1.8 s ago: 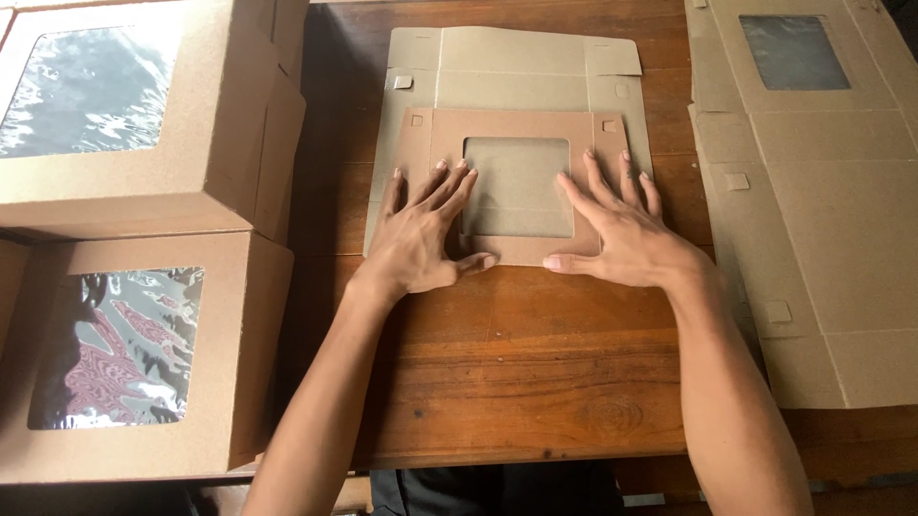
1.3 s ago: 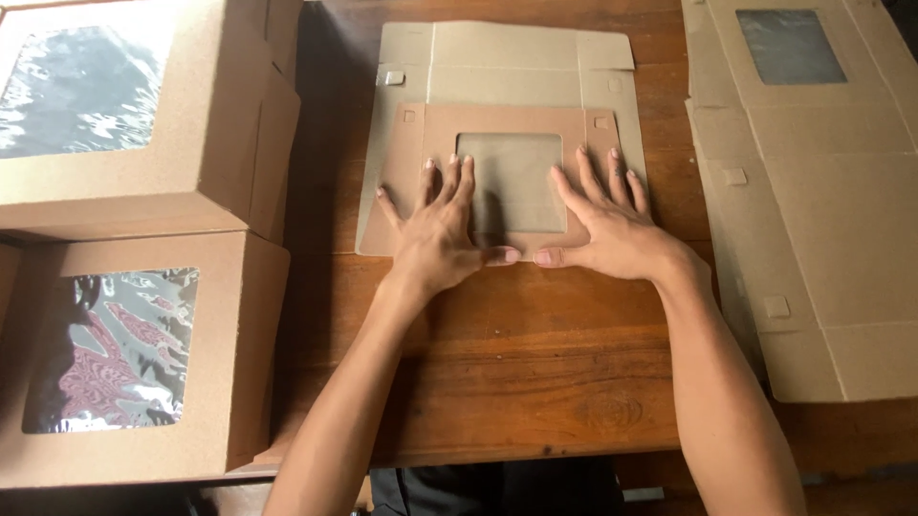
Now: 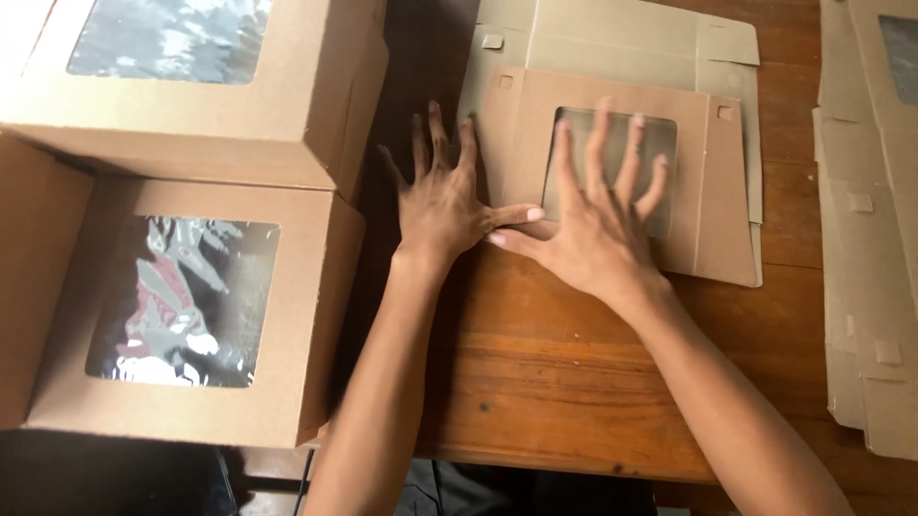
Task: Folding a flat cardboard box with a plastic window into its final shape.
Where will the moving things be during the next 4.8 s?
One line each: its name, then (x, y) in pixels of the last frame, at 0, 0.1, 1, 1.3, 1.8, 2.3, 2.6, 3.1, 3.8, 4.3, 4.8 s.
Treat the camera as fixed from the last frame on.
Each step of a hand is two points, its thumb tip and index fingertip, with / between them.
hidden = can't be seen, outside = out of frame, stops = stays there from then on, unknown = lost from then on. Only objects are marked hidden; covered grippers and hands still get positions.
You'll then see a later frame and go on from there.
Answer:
flat cardboard box with plastic window: (612, 165) (613, 162) (615, 162) (616, 164) (624, 162) (620, 161) (642, 140) (636, 113) (720, 40) (663, 114) (632, 120)
left hand: (540, 214)/(463, 110) (538, 216)/(465, 108) (541, 220)/(468, 112) (543, 219)/(469, 113) (550, 211)/(477, 122) (525, 192)/(479, 93) (514, 164)/(481, 78) (480, 121)/(465, 106) (515, 155)/(482, 94) (516, 151)/(487, 101) (497, 166)/(467, 109)
right hand: (484, 244)/(566, 118) (493, 240)/(573, 124) (627, 264)/(735, 149) (666, 271)/(772, 168) (669, 239)/(755, 150) (677, 195)/(768, 154) (746, 165)/(822, 126) (709, 256)/(711, 212) (807, 173)/(832, 125) (768, 166)/(818, 119) (725, 162)/(803, 123)

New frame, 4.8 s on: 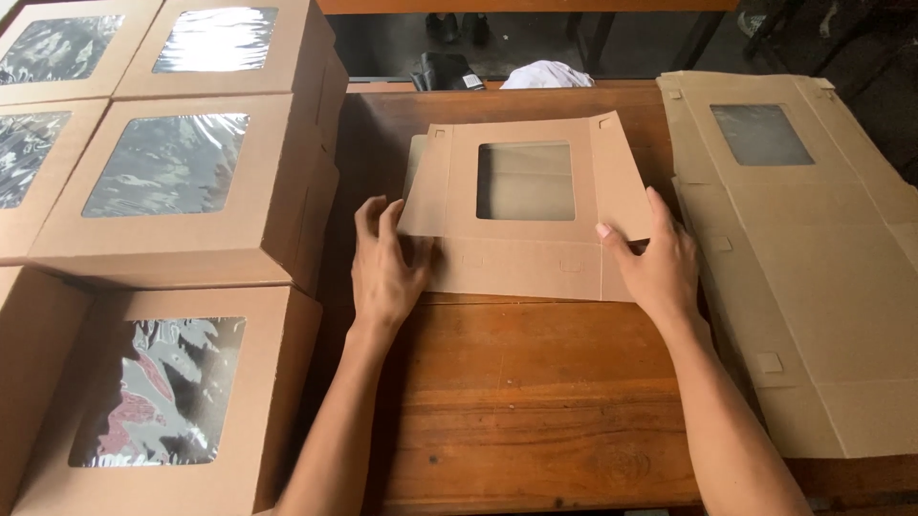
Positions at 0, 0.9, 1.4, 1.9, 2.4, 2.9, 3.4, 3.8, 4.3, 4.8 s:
left hand: (429, 246)/(400, 206) (478, 264)/(466, 235) (485, 256)/(467, 227) (514, 171)/(495, 138) (560, 179)/(562, 149) (524, 257)/(520, 219) (493, 257)/(476, 221) (472, 248)/(410, 197) stops
right hand: (598, 224)/(651, 190) (550, 261)/(561, 229) (544, 265)/(562, 225) (547, 257)/(563, 224) (545, 265)/(560, 225) (545, 261)/(560, 222) (559, 286)/(560, 235) (554, 287)/(570, 227) (448, 286)/(491, 221) (454, 290)/(512, 215)

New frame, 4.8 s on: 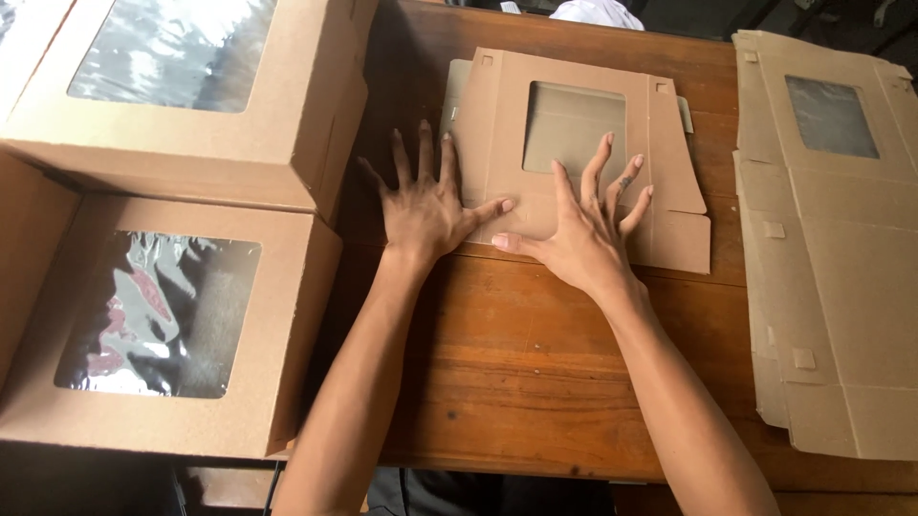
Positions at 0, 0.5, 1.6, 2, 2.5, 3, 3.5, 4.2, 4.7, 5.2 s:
left hand: (512, 205)/(448, 138) (516, 201)/(450, 138) (522, 198)/(459, 136) (632, 273)/(569, 165) (633, 265)/(571, 169) (596, 268)/(531, 156) (545, 260)/(501, 169) (495, 256)/(480, 166) (502, 201)/(423, 135) (495, 216)/(466, 145)
right hand: (488, 244)/(557, 169) (534, 251)/(603, 193) (642, 263)/(673, 226) (630, 260)/(635, 213) (632, 256)/(636, 214) (632, 257)/(636, 213) (635, 259)/(639, 212) (633, 260)/(642, 208) (632, 242)/(694, 195) (637, 237)/(723, 172)

